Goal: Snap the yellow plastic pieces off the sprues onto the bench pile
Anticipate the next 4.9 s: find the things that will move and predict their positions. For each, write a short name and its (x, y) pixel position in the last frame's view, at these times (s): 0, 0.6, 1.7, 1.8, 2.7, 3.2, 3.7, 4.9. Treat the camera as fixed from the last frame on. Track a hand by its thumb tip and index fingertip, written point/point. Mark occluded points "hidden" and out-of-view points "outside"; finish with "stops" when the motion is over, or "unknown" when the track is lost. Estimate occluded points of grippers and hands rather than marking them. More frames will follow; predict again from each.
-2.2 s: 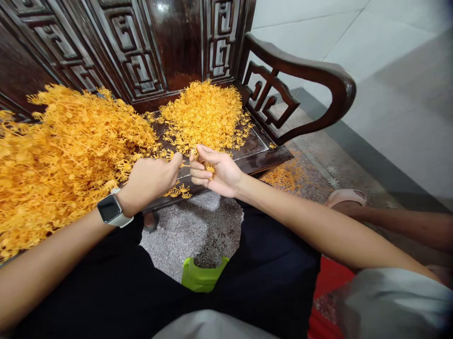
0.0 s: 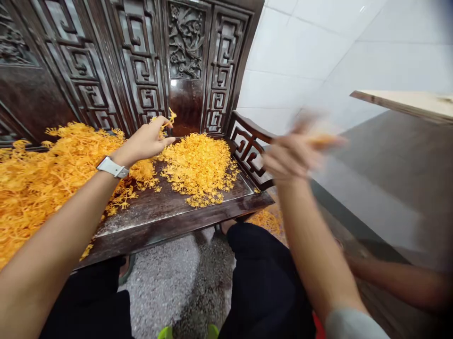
yellow plastic sprue with flower pieces: (159, 141) (199, 170) (182, 141) (185, 142) (194, 155) (191, 151) (176, 133) (190, 153)
left hand: (171, 141)/(168, 129) (208, 177)/(226, 131) (189, 129)/(193, 136) (193, 133)/(196, 139) (199, 154)/(200, 151) (195, 141)/(194, 137) (189, 130)/(182, 130) (187, 150)/(192, 151)
right hand: (247, 132)/(243, 156) (206, 165)/(211, 143) (207, 167)/(207, 166) (205, 163)/(204, 165) (197, 159)/(210, 165) (190, 173)/(204, 176) (203, 173)/(212, 163) (195, 171)/(203, 178)

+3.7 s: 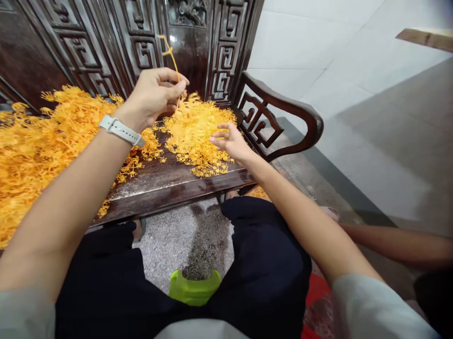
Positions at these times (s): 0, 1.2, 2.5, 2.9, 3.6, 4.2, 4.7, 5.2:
yellow plastic sprue with flower pieces: (178, 89) (194, 117) (208, 113) (209, 117) (166, 110) (196, 130) (196, 132) (164, 98)
left hand: (193, 85)/(184, 86) (190, 114)/(196, 116) (209, 126)/(212, 107) (207, 125)/(209, 108) (177, 116)/(170, 109) (205, 135)/(200, 129) (204, 129)/(193, 136) (179, 89)/(165, 100)
right hand: (207, 139)/(217, 130) (200, 131)/(208, 139) (215, 131)/(212, 128) (211, 130)/(213, 137) (214, 124)/(217, 117) (193, 141)/(202, 138) (190, 141)/(202, 128) (167, 198)/(152, 210)

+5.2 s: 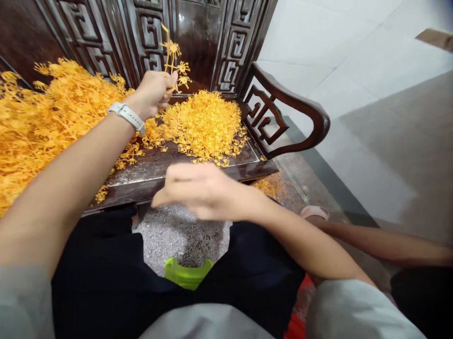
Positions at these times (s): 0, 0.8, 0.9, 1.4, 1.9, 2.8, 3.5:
yellow plastic sprue with flower pieces: (170, 80) (210, 126) (211, 122) (206, 135) (185, 115) (201, 99) (162, 48)
left hand: (187, 70)/(171, 83) (220, 108)/(213, 122) (217, 111)/(213, 122) (211, 112)/(200, 113) (203, 108)/(199, 114) (227, 93)/(221, 103) (172, 30)/(175, 28)
right hand: (174, 184)/(158, 196) (219, 110)/(215, 120) (219, 110)/(217, 126) (209, 135)/(209, 141) (210, 119)/(214, 119) unknown

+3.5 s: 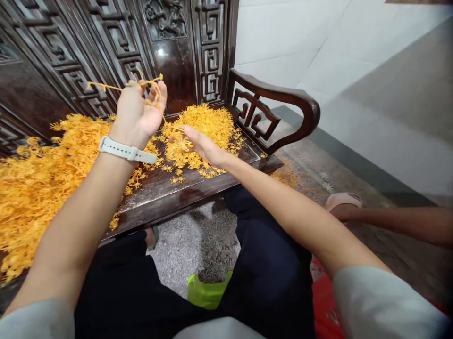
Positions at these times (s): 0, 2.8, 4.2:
yellow plastic sprue with flower pieces: (142, 89) (171, 142) (163, 143)
left hand: (146, 75)/(147, 73) (177, 121)/(189, 131) (183, 128)/(178, 135)
right hand: (182, 125)/(170, 129) (193, 124)/(191, 140) (204, 121)/(199, 135)

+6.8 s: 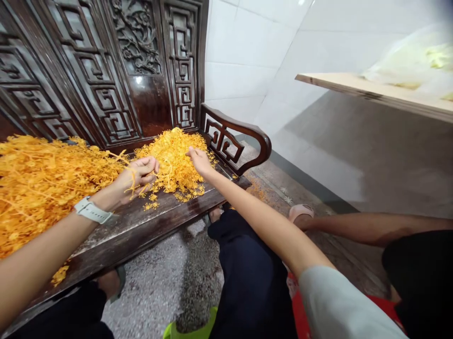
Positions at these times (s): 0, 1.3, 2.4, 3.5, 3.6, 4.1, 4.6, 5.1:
yellow plastic sprue with flower pieces: (138, 176) (180, 208) (172, 219) (168, 205) (168, 205) (165, 204) (141, 203) (161, 212)
left hand: (161, 160)/(156, 172) (179, 201)/(174, 208) (174, 207)/(166, 218) (160, 203)/(162, 201) (158, 205)/(160, 202) (150, 207)/(149, 207) (146, 190)/(136, 195) (157, 204)/(149, 211)
right hand: (184, 146)/(183, 157) (186, 163)/(192, 168) unknown

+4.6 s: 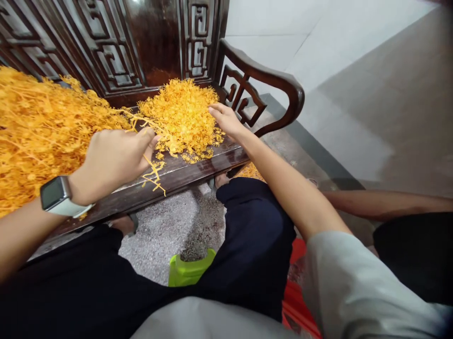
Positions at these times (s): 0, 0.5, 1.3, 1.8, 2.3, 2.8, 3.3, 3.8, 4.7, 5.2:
yellow plastic sprue with flower pieces: (149, 155) (169, 167) (150, 140) (141, 172) (185, 139) (174, 119) (123, 105) (152, 111) hidden hidden
left hand: (153, 141)/(142, 148) (166, 158)/(157, 165) (160, 131)/(147, 145) (161, 161)/(131, 177) (184, 127)/(176, 133) (175, 113)/(162, 127) (140, 94)/(145, 108) (174, 102)/(175, 82) (170, 160)/(169, 160) (146, 185)/(143, 189)
right hand: (206, 105)/(207, 112) (184, 118)/(205, 126) (180, 128)/(175, 133) unknown

